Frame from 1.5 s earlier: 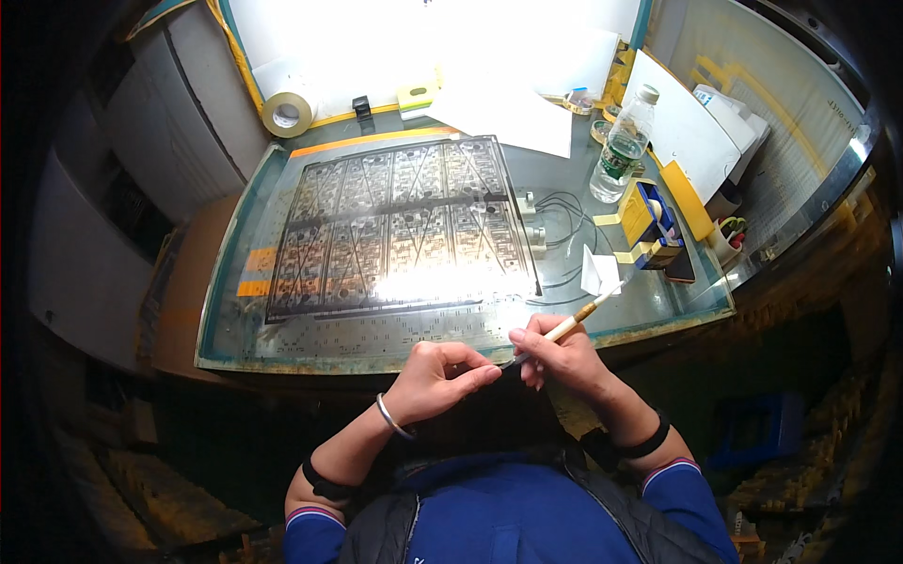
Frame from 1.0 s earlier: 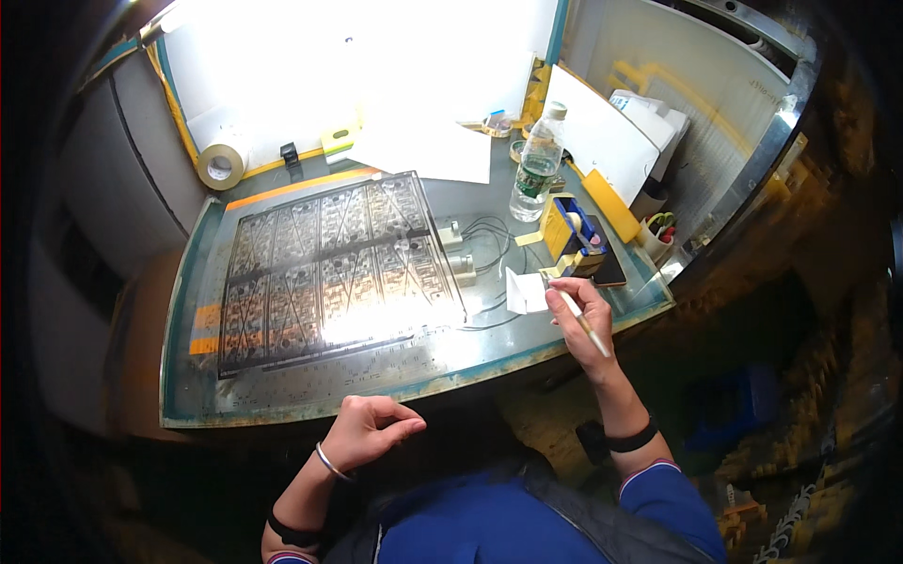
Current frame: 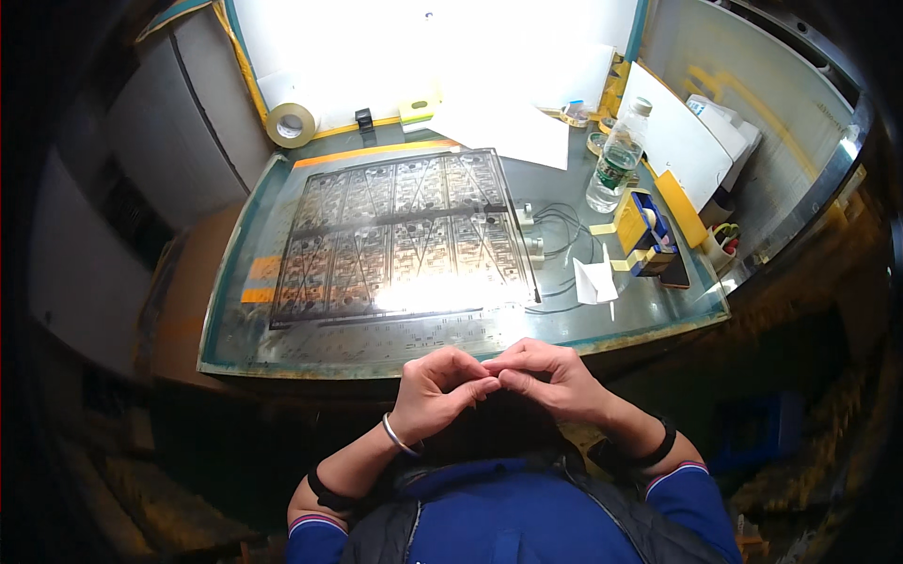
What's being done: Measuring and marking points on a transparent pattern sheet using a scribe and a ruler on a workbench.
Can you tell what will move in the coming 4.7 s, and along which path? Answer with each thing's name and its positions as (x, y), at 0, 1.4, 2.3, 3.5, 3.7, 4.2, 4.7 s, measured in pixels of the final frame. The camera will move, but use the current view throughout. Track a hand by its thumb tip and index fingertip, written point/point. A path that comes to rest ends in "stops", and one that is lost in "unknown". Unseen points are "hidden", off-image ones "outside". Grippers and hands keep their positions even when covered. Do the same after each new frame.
left hand: (489, 381)/(483, 375) (485, 403)/(475, 420) (467, 371)/(488, 366) stops
right hand: (503, 383)/(487, 369) (510, 341)/(511, 334) (514, 366)/(496, 356) (505, 359)/(495, 352) stops

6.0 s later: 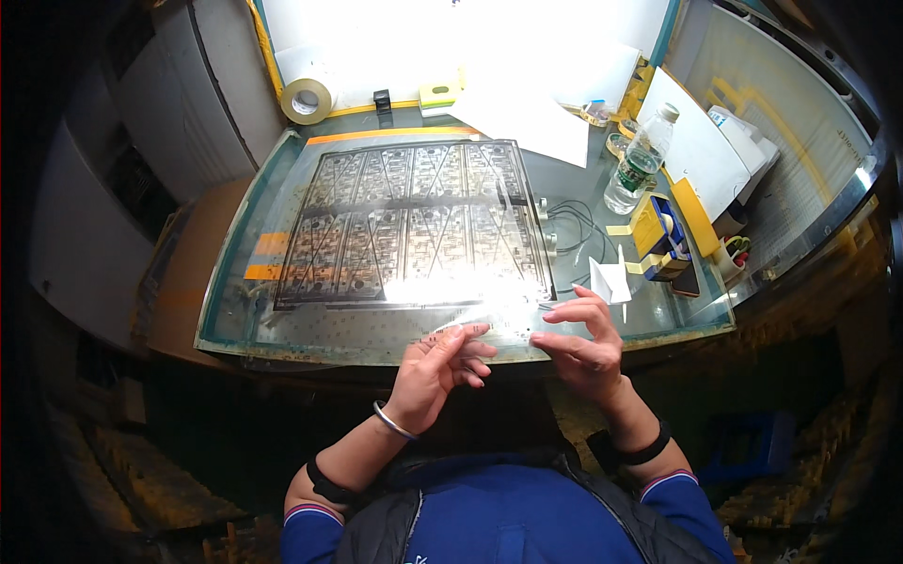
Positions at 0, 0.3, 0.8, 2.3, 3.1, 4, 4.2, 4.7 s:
transparent pattern sheet with small marks: (406, 251) (416, 243) (424, 239) (421, 239) (407, 247) stops
small piece of clear tape: hidden hidden (673, 249) (627, 310) (519, 332) (511, 331) hidden hidden
right hand: (537, 343)/(535, 337) (588, 324)/(596, 308) (681, 248)/(684, 248) (627, 294)/(636, 285) (521, 336)/(523, 330) (516, 336)/(520, 329) (513, 334)/(521, 320) (518, 320)/(507, 340)

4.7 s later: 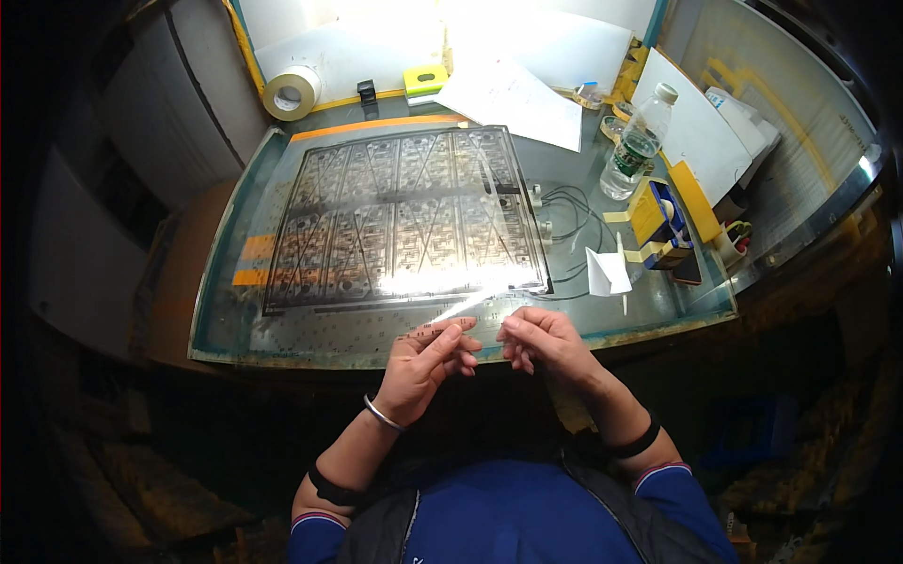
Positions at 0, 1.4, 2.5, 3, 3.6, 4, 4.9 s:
white pen-shaped scribe knife: (622, 275) (622, 275) (658, 285) (524, 302) (565, 329) stops
left hand: (452, 327)/(472, 322) (459, 328)/(476, 342) (454, 369)/(459, 364) (462, 341)/(459, 305) (477, 338)/(457, 302) (458, 321)/(459, 301) (458, 322)/(459, 301)
right hand: (512, 316)/(501, 337) (616, 300)/(637, 287) (701, 281)/(693, 273) (514, 307)/(525, 293) (513, 335)/(510, 329) (510, 336)/(513, 334) (512, 338)/(516, 338)

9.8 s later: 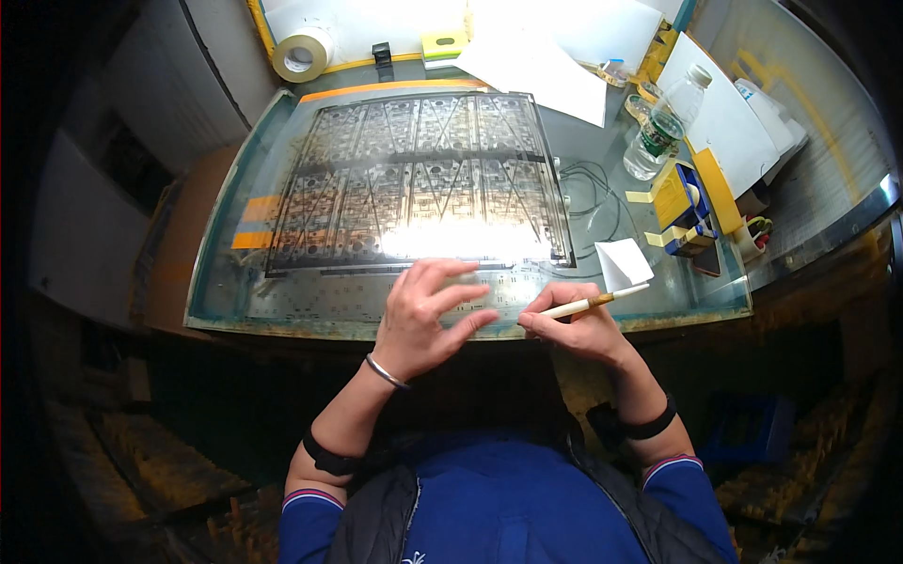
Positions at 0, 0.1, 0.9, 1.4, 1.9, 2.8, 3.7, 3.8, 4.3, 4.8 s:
white pen-shaped scribe knife: (581, 305) (576, 308) (605, 296) (624, 279) (625, 277) (609, 295) (588, 315) (590, 317) (599, 322) (620, 303)
transparent pattern sheet with small marks: (402, 211) (402, 211) (410, 208) (396, 209) (390, 206) (425, 183) (410, 194) (415, 195) (415, 208) (408, 217)
left hand: (488, 319)/(483, 292) (500, 349)/(494, 320) (491, 363)/(492, 358) (452, 308)/(442, 309) (470, 295)/(471, 284) (390, 361)/(410, 346) (258, 307)/(271, 292) (272, 303)/(286, 287) (492, 343)/(499, 314) (479, 354)/(478, 328)
right hand: (522, 320)/(527, 323) (518, 324)/(520, 322) (547, 295)/(550, 301) (575, 264)/(575, 269) (578, 263)/(578, 268) (595, 250)/(571, 237) (548, 284)/(545, 275) (544, 286)/(541, 279) (550, 287)/(548, 284) (583, 262)/(574, 269)

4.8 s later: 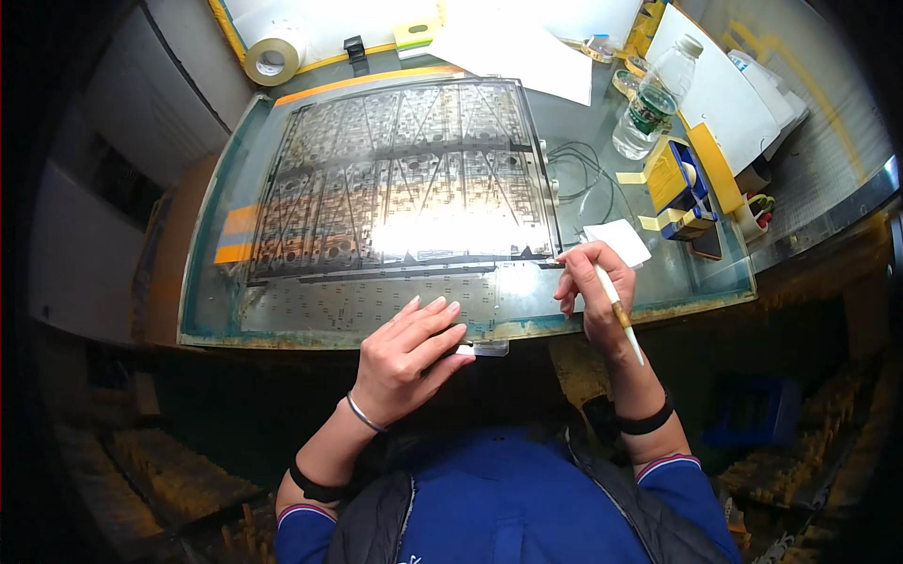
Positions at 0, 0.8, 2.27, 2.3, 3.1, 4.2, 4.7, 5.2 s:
white pen-shaped scribe knife: (612, 298) (608, 302) (554, 309) (553, 311) (566, 350) (551, 362) (546, 366) (541, 371)
transparent pattern sheet with small marks: (381, 219) (375, 225) (370, 224) stops
left hand: (465, 357)/(461, 330) (461, 366)/(456, 329) (423, 304)/(432, 285) (424, 305)/(433, 286) (452, 338)/(453, 323) (460, 333)/(464, 319) (460, 336)/(465, 322) unknown
right hand: (570, 254)/(561, 262) (561, 258)/(553, 262) (501, 318)/(502, 314) (502, 321)/(502, 317) (522, 344)/(515, 335) (515, 337)/(511, 335) stops

